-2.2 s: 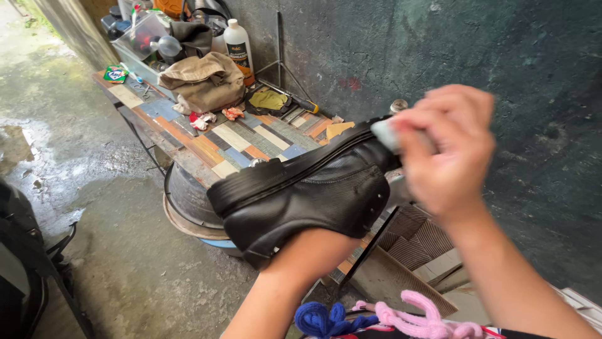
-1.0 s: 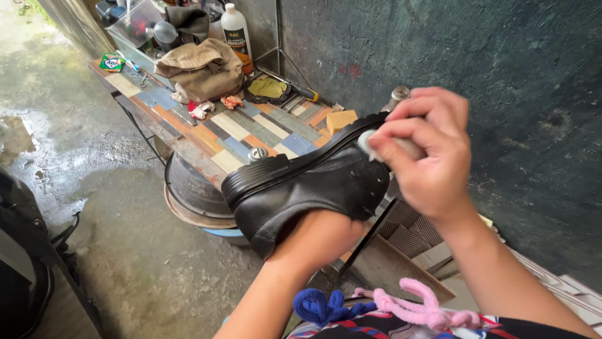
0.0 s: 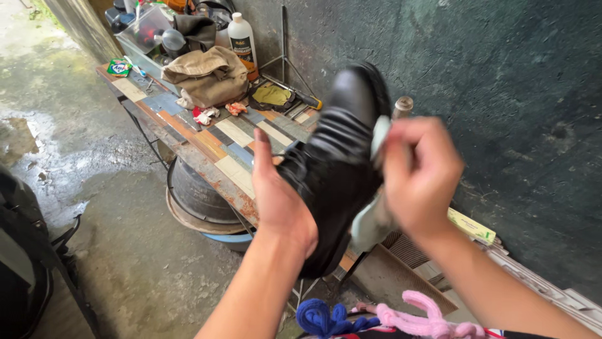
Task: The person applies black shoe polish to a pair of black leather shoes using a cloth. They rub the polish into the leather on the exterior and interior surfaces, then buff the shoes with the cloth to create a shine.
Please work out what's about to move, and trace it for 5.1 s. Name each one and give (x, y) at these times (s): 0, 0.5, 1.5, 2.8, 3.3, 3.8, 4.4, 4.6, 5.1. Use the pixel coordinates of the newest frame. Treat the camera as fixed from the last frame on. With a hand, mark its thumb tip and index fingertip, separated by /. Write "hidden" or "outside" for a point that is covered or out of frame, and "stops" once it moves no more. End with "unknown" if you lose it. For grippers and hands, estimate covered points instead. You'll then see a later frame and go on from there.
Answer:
black leather shoe: (337, 165) (332, 157) (354, 126) (348, 167) (326, 178) (308, 219) (314, 217) (309, 210) (313, 214)
pale polishing cloth: (374, 193) (363, 198) (400, 170) (354, 142) (340, 151) (330, 206) (349, 216) (331, 220) (342, 260)
left hand: (259, 130)/(338, 129) (255, 134)/(325, 123) (376, 162)/(367, 173) (326, 119)/(351, 130) (296, 171)/(312, 161) (276, 202)/(299, 203) (288, 202)/(303, 199) (294, 194)/(310, 193) (298, 189)/(316, 191)
right hand: (388, 141)/(390, 141) (370, 171)/(375, 172) (387, 162)/(387, 126) (371, 168)/(367, 156) (357, 175)/(358, 162) (346, 217)/(335, 205) (355, 226)/(356, 216) (340, 227)/(339, 219) (337, 225)/(337, 217)

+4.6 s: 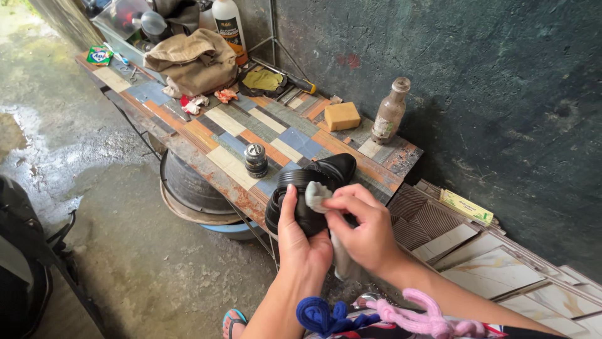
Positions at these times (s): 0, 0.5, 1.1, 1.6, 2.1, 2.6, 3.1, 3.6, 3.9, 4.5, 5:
black leather shoe: (305, 202) (309, 206) (318, 198) (317, 192) (319, 194) (317, 197) (316, 207) (310, 208) (309, 210) (299, 204) (309, 203)
pale polishing cloth: (327, 212) (340, 253) (354, 249) (350, 235) (352, 245) (353, 244) (364, 224) (337, 204) (338, 199) (345, 209) (353, 217)
left hand: (288, 187)/(305, 184) (292, 181)/(311, 182) (294, 180)/(308, 180) (301, 174)/(313, 178) (300, 179)/(313, 182) (291, 182)/(307, 185) (277, 197)/(299, 201) (279, 204)/(302, 208) (281, 202)/(305, 208) (275, 195)/(301, 203) (278, 194)/(302, 200)
right hand: (337, 219)/(336, 211) (334, 217)/(333, 209) (354, 217)/(360, 209) (353, 206)/(356, 201) (356, 205)/(358, 202) (357, 208)/(358, 202) (363, 211)/(361, 204) (350, 215)/(344, 206) (342, 213)/(335, 200) (325, 247)/(326, 205) (358, 235)/(351, 218)

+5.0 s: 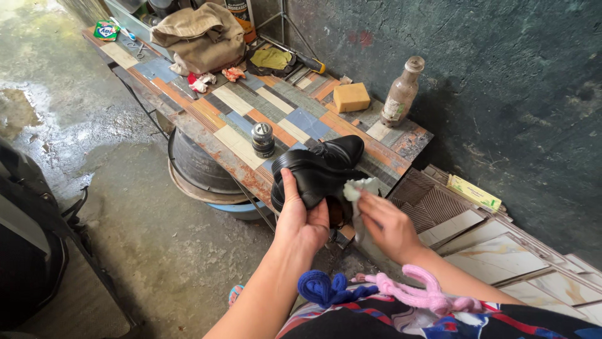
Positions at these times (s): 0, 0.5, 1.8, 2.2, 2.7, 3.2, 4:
black leather shoe: (315, 181) (302, 182) (331, 172) (334, 163) (340, 172) (329, 173) (331, 178)
pale polishing cloth: (358, 196) (371, 189) (370, 169) (376, 167) (371, 215) (369, 181) (373, 218)
left hand: (283, 171)/(307, 178) (304, 173)/(330, 172) (299, 165)/(323, 170) (309, 152)/(331, 160) (308, 155)/(332, 167) (295, 157)/(323, 167) (319, 177)/(329, 182)
right hand: (363, 213)/(356, 196) (326, 197)/(311, 167) (372, 180)/(377, 158) (363, 175)/(364, 160) (389, 180)/(380, 180) (374, 189)/(373, 183) (383, 188)/(378, 188)

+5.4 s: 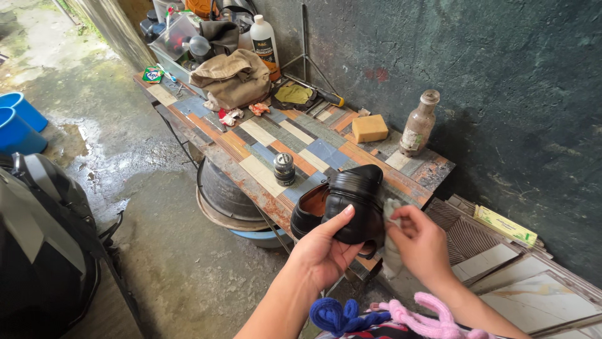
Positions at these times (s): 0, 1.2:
black leather shoe: (356, 207) (381, 100)
pale polishing cloth: (391, 240) (485, 164)
left hand: (349, 208)/(356, 214) (412, 194)/(376, 180)
right hand: (388, 226)/(393, 220) (535, 140)/(531, 122)

